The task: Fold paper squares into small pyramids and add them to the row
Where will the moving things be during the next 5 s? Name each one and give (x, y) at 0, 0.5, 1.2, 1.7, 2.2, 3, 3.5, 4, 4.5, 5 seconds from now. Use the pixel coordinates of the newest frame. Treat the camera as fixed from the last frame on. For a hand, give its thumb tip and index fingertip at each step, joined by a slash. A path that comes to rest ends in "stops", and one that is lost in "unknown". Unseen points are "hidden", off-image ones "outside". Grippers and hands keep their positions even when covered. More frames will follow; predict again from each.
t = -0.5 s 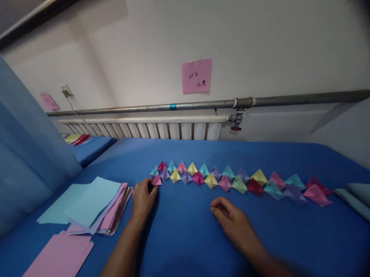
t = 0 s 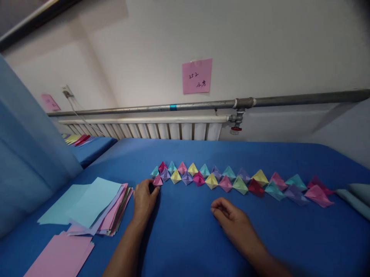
light blue paper square: (94, 202) (94, 202) (94, 202) (94, 202) (94, 202) (94, 202) (94, 202) (94, 202) (94, 202) (90, 209)
left hand: (156, 186)/(154, 181) (145, 188)/(148, 182) (144, 189)/(148, 183) (148, 213)/(154, 205) (151, 248)/(159, 238) (152, 243)/(160, 235) (84, 234)/(88, 217) (84, 225)/(88, 215) (88, 222)/(92, 216) (86, 231)/(94, 223)
right hand: (212, 207)/(213, 212) (213, 208)/(214, 213) (208, 216)/(210, 220) (206, 246)/(210, 249) (208, 263)/(210, 267) (205, 265)/(207, 263) (202, 261)/(205, 261) (209, 255)/(207, 263) (210, 249)/(208, 257) (211, 256)/(211, 263)

